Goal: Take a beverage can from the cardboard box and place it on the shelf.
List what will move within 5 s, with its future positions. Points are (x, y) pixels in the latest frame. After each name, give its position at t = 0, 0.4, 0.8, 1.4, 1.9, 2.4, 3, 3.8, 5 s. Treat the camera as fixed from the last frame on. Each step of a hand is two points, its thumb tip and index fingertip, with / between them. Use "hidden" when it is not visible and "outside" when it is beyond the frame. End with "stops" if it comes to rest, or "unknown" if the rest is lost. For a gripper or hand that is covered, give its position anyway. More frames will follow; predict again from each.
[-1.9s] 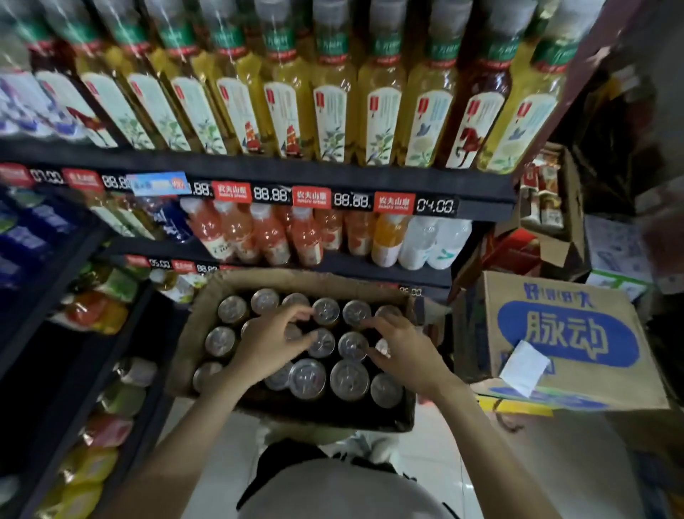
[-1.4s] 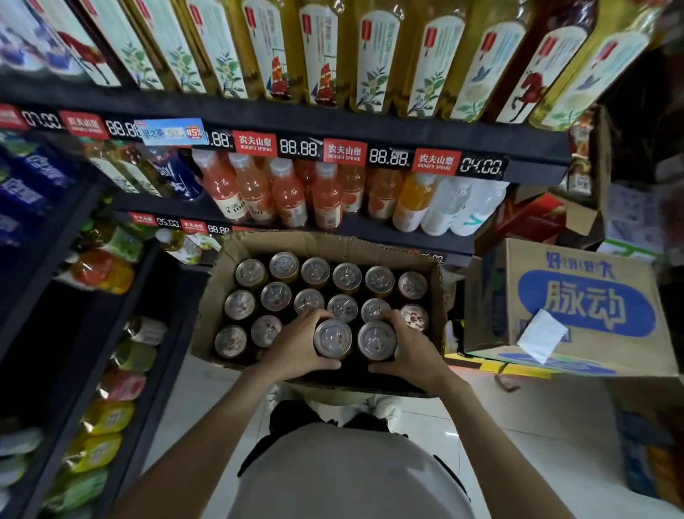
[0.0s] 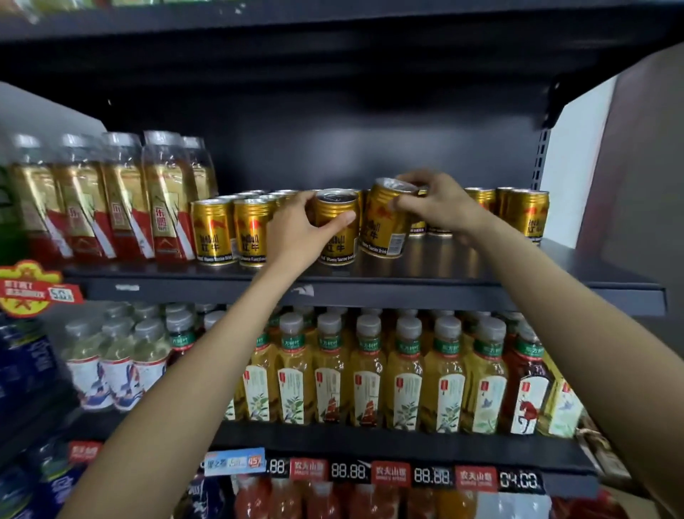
gold Red Bull can: (336, 227) (341, 225) (342, 223) (322, 217) (321, 225) (319, 240) hidden hidden hidden
gold Red Bull can: (387, 218) (380, 225) (378, 223) (350, 218) (351, 221) (351, 221) hidden hidden hidden
gold Red Bull can: outside outside outside outside outside outside outside outside (336, 236)
gold Red Bull can: outside outside outside outside outside outside outside outside (394, 222)
left hand: (355, 210)/(318, 191) (357, 209)/(326, 197) (348, 243)/(345, 188) (314, 229)/(325, 187) (344, 206)/(338, 178) (327, 371)/(337, 364) outside outside (343, 206)/(326, 186)
right hand: (386, 203)/(390, 182) (380, 206)/(377, 189) (375, 231)/(379, 187) (348, 226)/(357, 187) (349, 214)/(361, 174) (392, 407)/(386, 397) outside outside (390, 191)/(394, 186)

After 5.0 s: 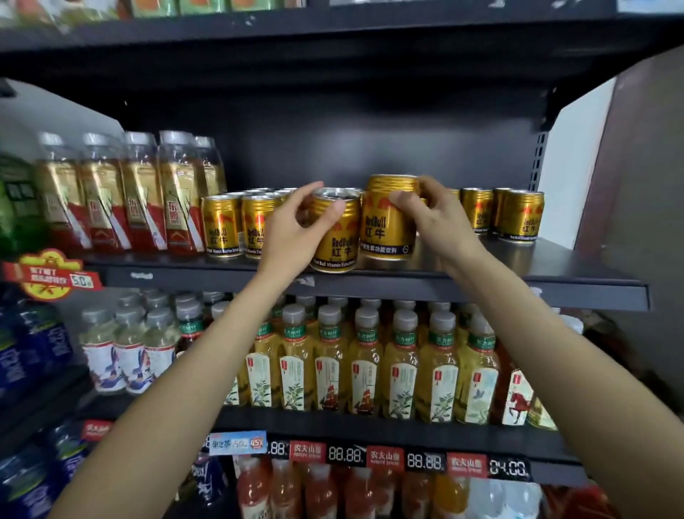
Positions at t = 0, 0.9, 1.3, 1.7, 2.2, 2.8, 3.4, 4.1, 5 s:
gold Red Bull can: (336, 230) (325, 224) (318, 219) (318, 219) (308, 229) hidden hidden hidden hidden
gold Red Bull can: (389, 217) (362, 224) (350, 221) (348, 220) (344, 228) hidden hidden hidden hidden
gold Red Bull can: outside outside outside outside outside outside outside outside (335, 243)
gold Red Bull can: outside outside outside outside outside outside outside outside (401, 240)
left hand: (342, 201)/(327, 183) (334, 237)/(324, 188) (320, 230)/(322, 185) (323, 229)/(322, 184) (301, 267)/(309, 261) outside outside outside/(306, 518) (357, 217)/(313, 199)
right hand: (385, 188)/(391, 184) (357, 230)/(376, 189) (344, 227)/(365, 190) (341, 226)/(366, 186) (372, 286)/(370, 271) outside outside outside (408, 206)/(399, 204)

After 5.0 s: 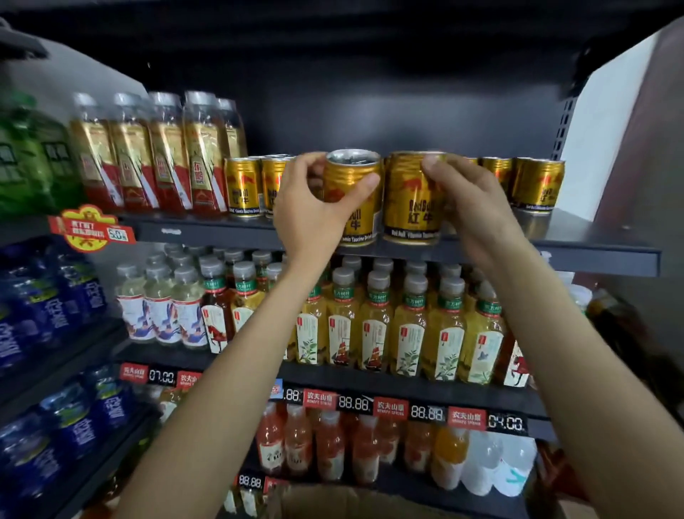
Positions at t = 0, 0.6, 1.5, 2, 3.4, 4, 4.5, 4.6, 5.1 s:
gold Red Bull can: (352, 198) (359, 193) (326, 190) (321, 190) hidden hidden hidden hidden (324, 189)
gold Red Bull can: (415, 198) (403, 195) (366, 192) (361, 192) hidden hidden hidden hidden (364, 190)
gold Red Bull can: outside outside outside outside outside outside outside (333, 496) (416, 300)
gold Red Bull can: outside outside outside outside outside outside outside (406, 507) (505, 304)
left hand: (373, 172)/(332, 156) (378, 170)/(341, 156) (340, 200)/(315, 153) (333, 200)/(310, 153) outside/(313, 514) outside outside/(322, 500) (342, 490)/(332, 454) (446, 263)/(419, 249)
right hand: (423, 163)/(414, 163) (404, 169)/(420, 157) (356, 194)/(391, 157) (349, 196)/(384, 157) outside outside outside/(406, 512) (402, 511)/(418, 469) (522, 299)/(508, 250)

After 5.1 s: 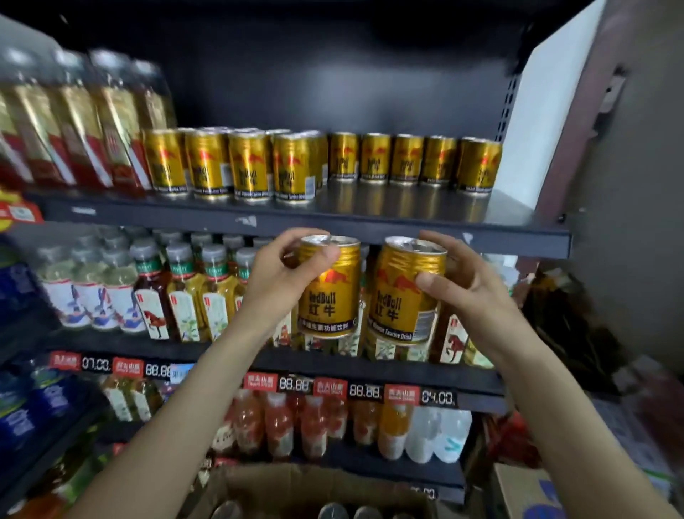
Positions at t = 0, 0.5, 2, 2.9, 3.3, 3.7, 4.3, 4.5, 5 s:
gold Red Bull can: (328, 286) (376, 155) (352, 163) (346, 159) stops
gold Red Bull can: (406, 289) (426, 165) (383, 164) (379, 157) stops
gold Red Bull can: outside outside outside outside outside outside outside outside (307, 496)
left hand: (348, 248)/(329, 233) (395, 118)/(364, 108) (355, 176)/(357, 128) (375, 159)/(372, 125) (343, 249)/(351, 245) (242, 497)/(247, 475) outside outside outside/(229, 500)
right hand: (414, 285)/(415, 235) (428, 147)/(436, 124) (378, 162)/(376, 136) (403, 152)/(403, 120) (409, 253)/(406, 244) (309, 489)/(306, 470) outside/(222, 502) outside/(238, 501) (292, 495)/(320, 466)

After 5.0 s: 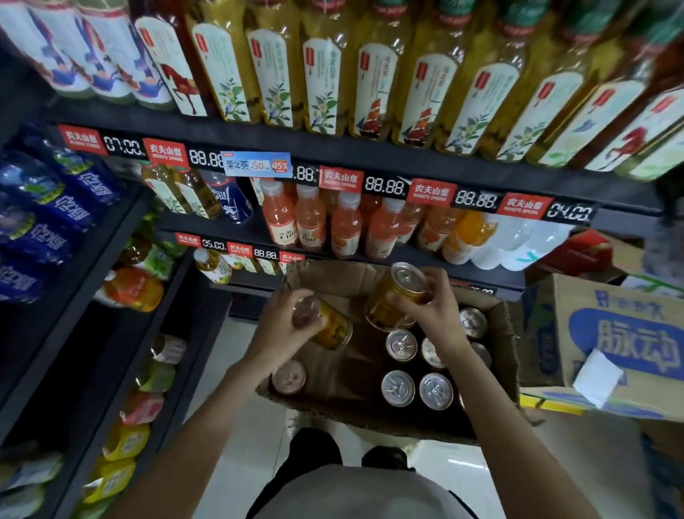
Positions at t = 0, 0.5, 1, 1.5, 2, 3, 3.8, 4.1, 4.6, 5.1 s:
gold Red Bull can: (322, 321) (402, 234) hidden outside outside outside outside outside stops
gold Red Bull can: (397, 296) (519, 244) hidden outside outside outside outside stops
left hand: (325, 318)/(315, 293) (400, 193)/(406, 158) unknown
right hand: (386, 296)/(412, 272) (540, 222)/(540, 182) unknown

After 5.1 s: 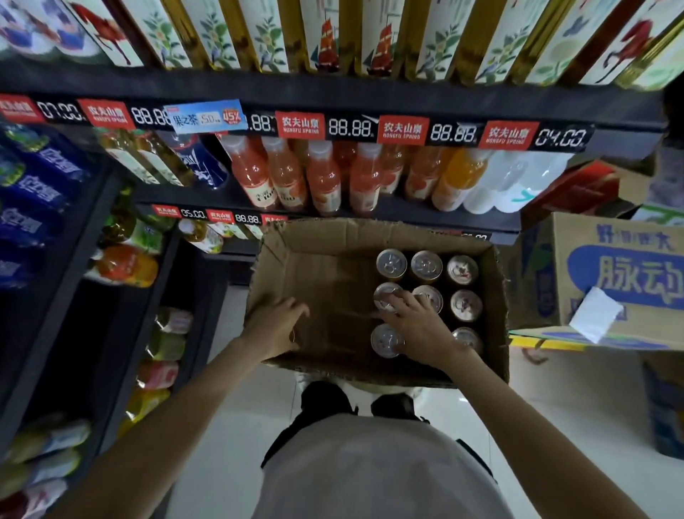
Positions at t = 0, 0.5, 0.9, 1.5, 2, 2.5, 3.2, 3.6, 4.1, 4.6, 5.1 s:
gold Red Bull can: (284, 337) (288, 330) (316, 251) hidden hidden hidden hidden hidden hidden hidden hidden
gold Red Bull can: (387, 340) (379, 330) (402, 249) outside hidden hidden hidden hidden hidden hidden hidden
left hand: (302, 344)/(309, 311) (295, 341)/(293, 307) (317, 244)/(305, 206) unknown
right hand: (402, 358)/(379, 319) (374, 353)/(374, 310) (398, 254)/(418, 217) outside unknown

